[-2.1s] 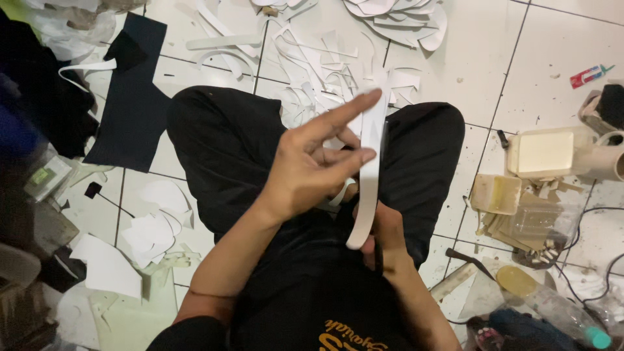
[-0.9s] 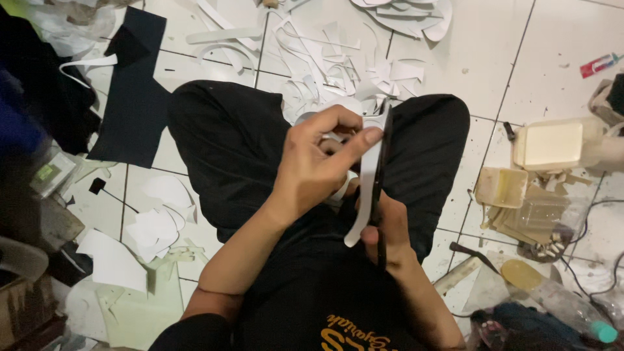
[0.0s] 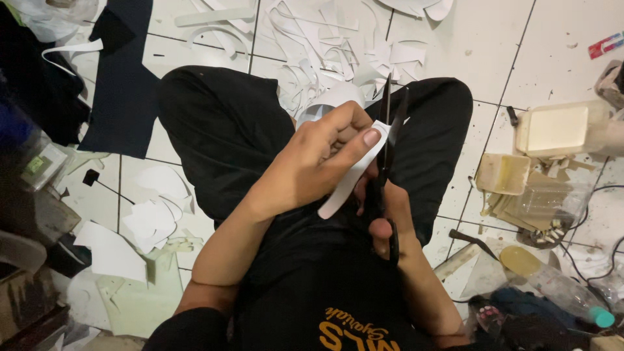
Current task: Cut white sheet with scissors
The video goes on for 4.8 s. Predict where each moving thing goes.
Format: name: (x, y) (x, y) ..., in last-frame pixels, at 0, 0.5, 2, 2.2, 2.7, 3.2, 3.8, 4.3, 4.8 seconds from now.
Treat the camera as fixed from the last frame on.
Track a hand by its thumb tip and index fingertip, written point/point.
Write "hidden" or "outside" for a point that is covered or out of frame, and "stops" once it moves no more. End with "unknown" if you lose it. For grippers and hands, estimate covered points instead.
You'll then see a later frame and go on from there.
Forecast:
large black scissors: (383, 168) (381, 170) (402, 165) (409, 164) (454, 108) (396, 165) (352, 173) (447, 136) (513, 115)
white rounded strip: (354, 173) (343, 146) hidden hidden hidden hidden hidden hidden hidden
white sheet with traced outlines: (330, 104) (330, 104) (330, 104) (330, 104) (365, 120) (339, 111) (370, 114) (349, 110) (402, 93)
right hand: (394, 235)/(362, 201) (392, 235)/(370, 212) (402, 197)/(407, 209) (408, 194)/(407, 207) (390, 151)/(413, 145) (395, 204)/(373, 188) (402, 209)/(336, 225) (426, 158)/(415, 162) (419, 144)/(453, 140)

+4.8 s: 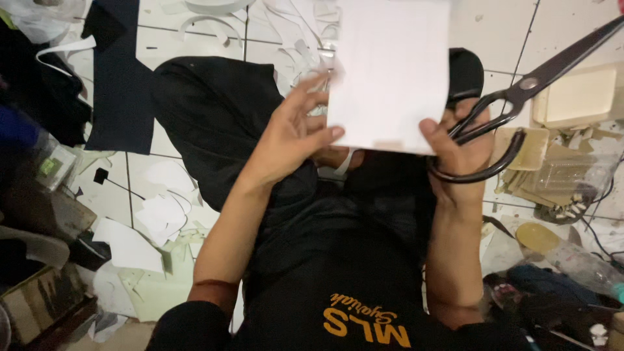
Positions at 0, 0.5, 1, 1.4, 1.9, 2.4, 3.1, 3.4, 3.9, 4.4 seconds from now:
large black scissors: (527, 86) (378, 176) (379, 165) (378, 165) (381, 169) (379, 166) (379, 166) (379, 170) (383, 170) (385, 168)
white sheet with traced outlines: (390, 73) (378, 36) (417, 43) (412, 44) (420, 47) (417, 45) (420, 46) (423, 45) (436, 45) (441, 47)
left hand: (343, 126)/(322, 69) (338, 94)/(331, 43) (367, 132)/(370, 63) (367, 134)/(371, 66) (372, 139)/(377, 69) (369, 133)/(370, 61) (368, 140)/(374, 71) (366, 131)/(366, 55) (370, 146)/(375, 71) (366, 137)/(367, 59)
right hand: (423, 124)/(460, 118) (381, 219)/(363, 189) (387, 230)/(360, 191) (386, 228)/(365, 204) (389, 233)/(368, 213) (382, 230)/(371, 217) (384, 231)/(370, 217) stops

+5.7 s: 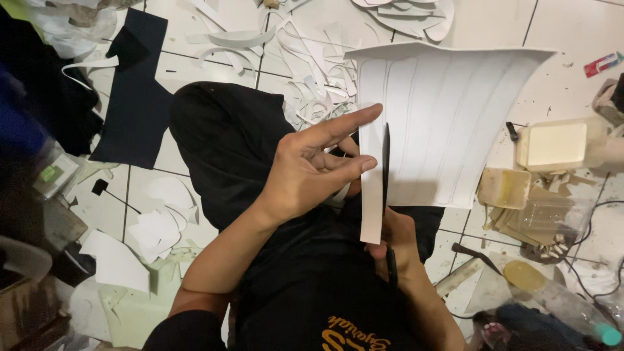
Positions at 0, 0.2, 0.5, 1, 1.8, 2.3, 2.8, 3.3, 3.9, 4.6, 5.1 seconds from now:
large black scissors: (385, 193) (383, 191) (380, 193) (382, 191) (383, 186) (389, 180) (388, 180) (383, 174) (382, 184) (384, 183) (382, 172)
white sheet with traced outlines: (441, 122) (438, 119) (434, 130) (423, 122) (409, 135) (417, 138) (424, 125) (411, 144) (397, 165) (363, 116) (340, 82)
white rounded strip: hidden hidden hidden hidden hidden (371, 192) (370, 188) (365, 158) (329, 149) (334, 116) (298, 80)
left hand: (373, 167)/(373, 110) (372, 165)/(370, 105) (368, 154)/(367, 98) (369, 166)/(370, 111) (371, 169)/(368, 110) (375, 182)/(382, 129) (378, 152)/(362, 165) (373, 139)/(369, 148) (371, 146)/(363, 155) (350, 112)/(338, 76) (372, 135)/(360, 115)
right hand: (383, 247)/(367, 237) (379, 249)/(367, 237) (376, 252)/(360, 228) (378, 249)/(363, 230) (384, 245)/(367, 235) (391, 239)/(355, 178) (389, 237)/(349, 189) (397, 236)/(366, 215) (398, 247)/(367, 225) (411, 237)/(368, 239) (383, 233)/(356, 210)

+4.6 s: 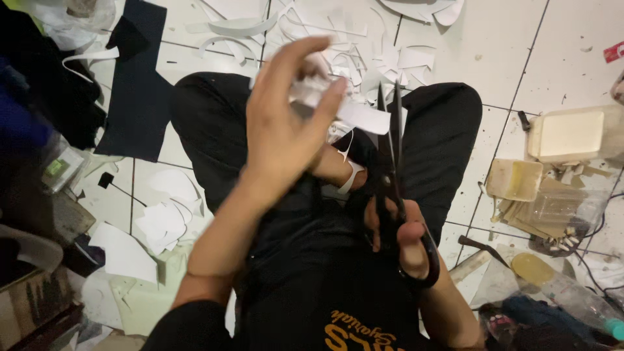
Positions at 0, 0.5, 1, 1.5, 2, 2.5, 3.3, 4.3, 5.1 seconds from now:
white sheet with traced outlines: (363, 120) (333, 93) stops
white rounded strip: (336, 105) (298, 68) (309, 60) (354, 55) (362, 49) (363, 57) (370, 73) (375, 134) (377, 145)
left hand: (353, 100)/(340, 62) (377, 124)/(363, 104) (376, 133)/(364, 96) (375, 142)/(380, 87) (373, 147)/(380, 80) (376, 155)/(382, 90) (371, 148)/(376, 81) (377, 151)/(381, 78) (380, 156)/(379, 82)
right hand: (417, 232)/(373, 232) (387, 227)/(360, 203) (397, 239)/(366, 212) (398, 255)/(375, 234) (389, 254)/(376, 236) (384, 250)/(374, 234) (378, 246)/(371, 231) (371, 208)/(367, 216) (373, 228)/(366, 216)

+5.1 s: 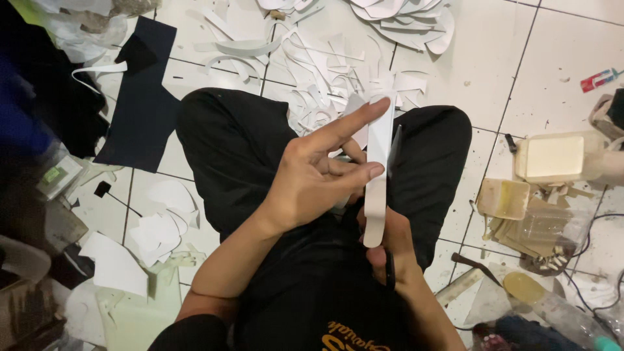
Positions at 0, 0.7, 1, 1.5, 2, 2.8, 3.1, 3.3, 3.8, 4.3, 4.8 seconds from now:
large black scissors: (388, 193) (395, 189) (395, 190) (388, 191) (390, 188) (384, 189) (383, 192) (379, 198) (422, 171) (431, 176) (447, 125)
white sheet with traced outlines: hidden (341, 113) (341, 113) (341, 113) (341, 113) (341, 113) (341, 113) (341, 113) (341, 113) (322, 114) (415, 142)
white rounded strip: (377, 161) (384, 190) (381, 201) (359, 217) (350, 215) (346, 150) (345, 157) (340, 156) (292, 127) hidden hidden
left hand: (380, 171)/(380, 105) (385, 186)/(389, 117) (387, 188)/(389, 116) (384, 146)/(375, 153) (388, 154)/(374, 166) (373, 146)/(366, 158) (375, 163)/(368, 173) (362, 171)/(358, 167) (286, 98)/(294, 89) (331, 128)/(320, 118) (358, 210)/(356, 172)
right hand: (371, 241)/(363, 230) (377, 212)/(372, 221) (379, 234)/(369, 212) (364, 226)/(367, 219) (388, 235)/(368, 215) (399, 247)/(385, 237) (407, 248)/(378, 232) (380, 246)/(375, 238) (414, 189)/(412, 210) (418, 187)/(411, 205) (378, 145)/(402, 125)

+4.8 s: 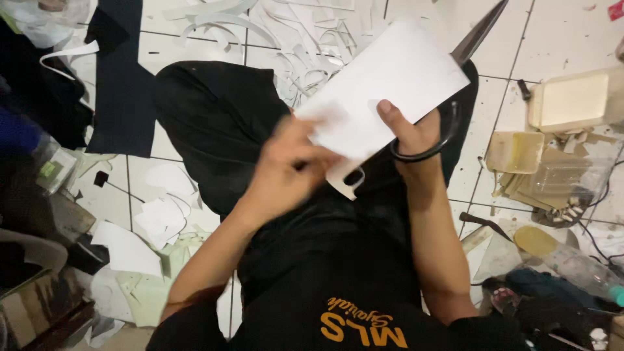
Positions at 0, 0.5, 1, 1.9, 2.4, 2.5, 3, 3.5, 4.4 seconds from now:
large black scissors: (449, 73) (450, 64) (438, 82) (433, 85) (417, 140) (377, 172) (370, 167) stops
white sheet with traced outlines: (382, 96) (307, 70) (293, 78) (340, 116) hidden hidden (318, 51) (327, 50) hidden
left hand: (352, 180)/(347, 138) (335, 121)/(325, 84) (309, 96)/(290, 51) (357, 131)/(338, 126) (316, 101)/(321, 58) (316, 94)/(317, 42) (347, 124)/(357, 61) (354, 127)/(359, 62) (351, 119)/(352, 53)
right hand: (370, 105)/(397, 78) (386, 134)/(413, 110) (384, 148)/(407, 134) (378, 122)/(405, 117) (406, 190)/(387, 157) (383, 223)/(359, 188) (382, 232)/(355, 198) (384, 234)/(362, 207) (380, 232)/(367, 215)

